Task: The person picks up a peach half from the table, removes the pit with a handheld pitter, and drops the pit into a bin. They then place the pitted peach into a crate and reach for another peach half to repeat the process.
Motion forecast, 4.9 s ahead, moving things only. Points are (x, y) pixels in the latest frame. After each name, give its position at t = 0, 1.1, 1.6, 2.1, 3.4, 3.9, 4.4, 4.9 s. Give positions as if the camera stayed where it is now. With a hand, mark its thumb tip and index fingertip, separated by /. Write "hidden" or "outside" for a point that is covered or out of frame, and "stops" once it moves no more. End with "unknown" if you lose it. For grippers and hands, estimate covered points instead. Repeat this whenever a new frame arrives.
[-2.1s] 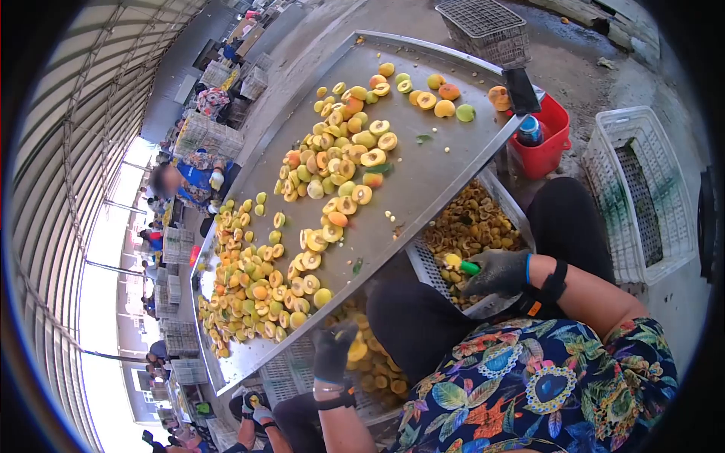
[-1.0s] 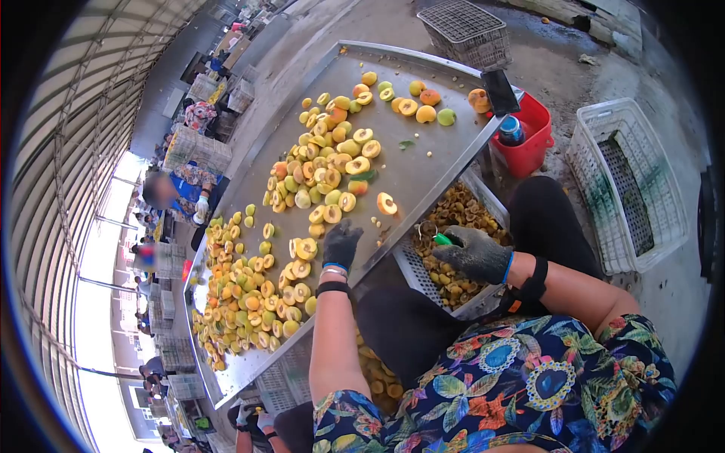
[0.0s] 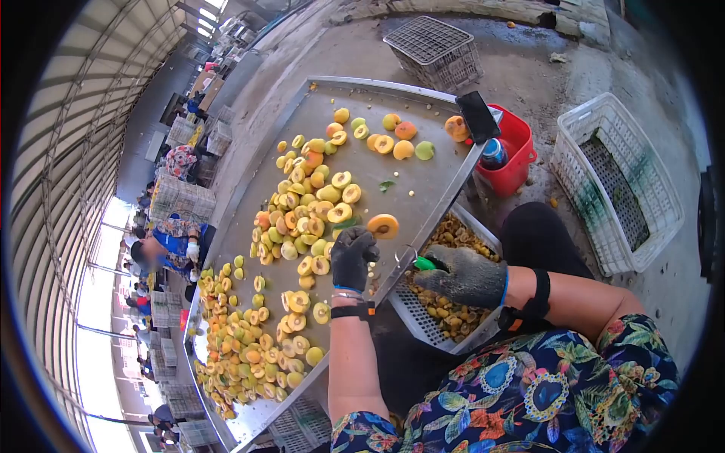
green-handled pitter: (421, 263) (452, 148) (452, 146) (442, 306) (422, 363) (453, 302) (438, 306) (381, 353)
orange-red peach half: (383, 226) hidden (460, 230) (419, 298) (410, 350) hidden hidden hidden
yellow-green peach half: (322, 311) (322, 311) (322, 311) (322, 311) (322, 311) (322, 311) (323, 308) (362, 346)
left hand: (369, 238)/(366, 231) (455, 245)/(450, 240) (450, 226)/(460, 220) (421, 294)/(413, 276) (389, 340)/(407, 327) (341, 384)/(335, 378) (328, 306)/(316, 304) (338, 345)/(344, 323)
right hand: (420, 276)/(424, 266) (446, 165)/(448, 156) (452, 164)/(447, 167) (443, 328)/(442, 299) (424, 373)/(433, 384) (456, 317)/(468, 305) (438, 322)/(449, 310) (385, 370)/(389, 348)

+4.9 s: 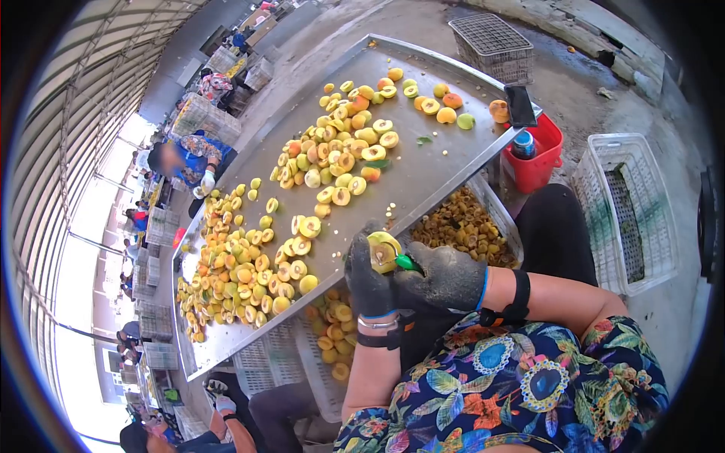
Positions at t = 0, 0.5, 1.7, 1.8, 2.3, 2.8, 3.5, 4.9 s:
green-handled pitter: (401, 262) (422, 286) (419, 292) (420, 290) (460, 256) (451, 244) (394, 265) (435, 310)
yellow-green peach half: (383, 251) (408, 269) (417, 269) (417, 266) hidden hidden hidden hidden
yellow peach half: (309, 226) (309, 226) (309, 226) (309, 226) (309, 226) (317, 222) (369, 256) (428, 291)
left hand: (362, 243)/(371, 227) (384, 257)/(398, 246) (392, 249)/(420, 244) (392, 247)/(410, 237) (323, 290)/(311, 284) (325, 222)/(308, 223) (337, 254)/(352, 235) (408, 283)/(427, 259)
right hand: (402, 278)/(408, 261) (414, 308)/(405, 289) (422, 314)/(419, 318) (419, 310)/(417, 313) (462, 270)/(472, 263) (448, 259)/(459, 252) (395, 287)/(395, 258) (436, 334)/(434, 336)

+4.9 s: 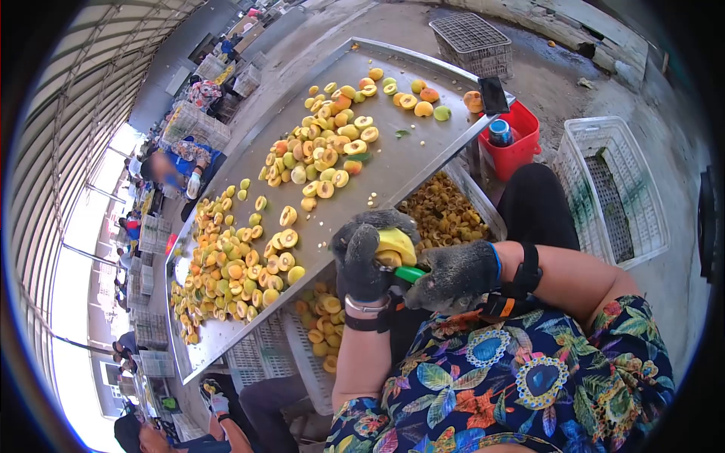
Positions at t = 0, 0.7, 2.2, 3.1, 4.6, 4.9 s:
green-handled pitter: (407, 273) (435, 237) (379, 263) (411, 260) (401, 252) (402, 245)
yellow peach half: (394, 247) (317, 307) hidden hidden hidden hidden
yellow peach half: (287, 260) (287, 260) (356, 251) (395, 243) (388, 232) (356, 263)
left hand: (372, 236)/(392, 218) (319, 309)/(313, 297) (324, 243)/(343, 231) (381, 229)/(383, 223) (377, 211)/(391, 210) (383, 210)/(389, 202)
right hand: (409, 296)/(409, 300) (441, 255)/(446, 248) (372, 286)/(378, 275) (412, 292)/(420, 289) (404, 277)/(401, 279) (414, 266)/(410, 279)

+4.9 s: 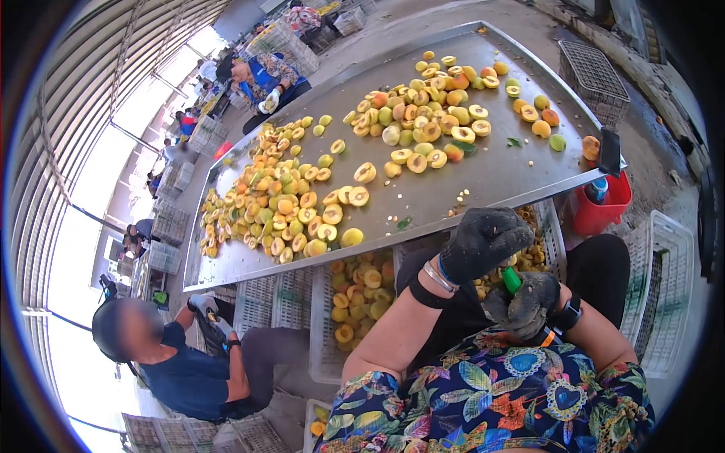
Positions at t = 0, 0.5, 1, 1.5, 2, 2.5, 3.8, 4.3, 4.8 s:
green-handled pitter: (510, 277) (516, 255) (518, 247) (480, 252) (482, 278) (476, 287) (514, 282) (507, 271) (474, 262)
yellow peach half: (448, 268) (390, 269) hidden hidden hidden hidden hidden hidden hidden
yellow-orange peach half: (358, 196) (358, 196) (360, 193) (377, 219) (462, 269) (456, 278) (416, 268) hidden hidden
yellow-green peach half: (351, 238) (351, 238) (351, 238) (351, 238) (351, 238) (351, 238) (351, 238) (353, 236) (384, 232)
left hand: (518, 240)/(523, 232) (376, 256)/(374, 253) (364, 195)/(351, 189) (382, 218)/(381, 204) (444, 250)/(455, 237) (436, 259)/(448, 245) (410, 256)/(417, 246) (354, 235)/(338, 230) (357, 237)/(372, 211)
right hand: (514, 307)/(499, 314) (518, 271)/(522, 268) (514, 263)/(520, 254) (475, 271)/(482, 257) (471, 300)/(469, 284) (471, 313)/(467, 291) (512, 315)/(504, 316) (499, 288)/(510, 282) (462, 292)/(470, 280)

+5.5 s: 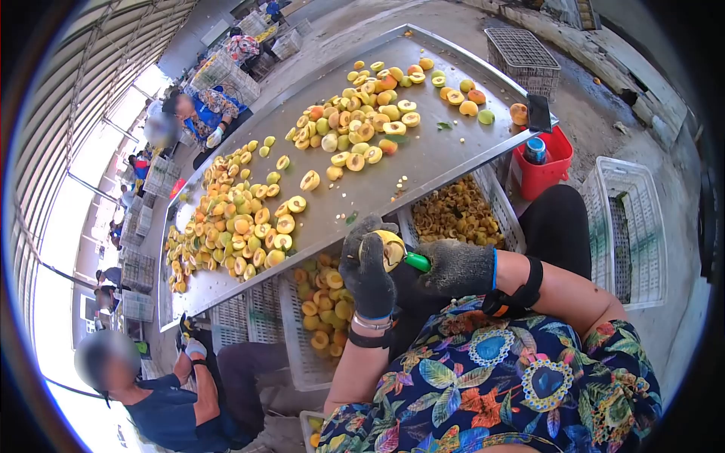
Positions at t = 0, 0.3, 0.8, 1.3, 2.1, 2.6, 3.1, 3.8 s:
green-handled pitter: (415, 260) (414, 268) (424, 265) (420, 265) (443, 246) (456, 216) (455, 212) (390, 249)
yellow-green peach half: (387, 249) (394, 250) (412, 242) (407, 244) (389, 218) hidden hidden hidden
yellow peach half: (285, 224) (285, 224) (285, 224) (285, 224) (285, 224) (285, 224) (292, 219) (367, 239)
left hand: (371, 237)/(374, 221) (369, 240)/(380, 225) (383, 228)/(402, 214) (381, 231)/(397, 219) (376, 211)/(382, 200) (302, 264)/(286, 258) (296, 221)/(285, 220) (335, 233)/(353, 213)
right hand: (421, 283)/(420, 271) (407, 298)/(406, 288) (422, 301)/(427, 302) (420, 295)/(416, 292) (455, 286)/(441, 291) (451, 228)/(457, 232) (446, 230)/(454, 227) (377, 273)/(369, 254)

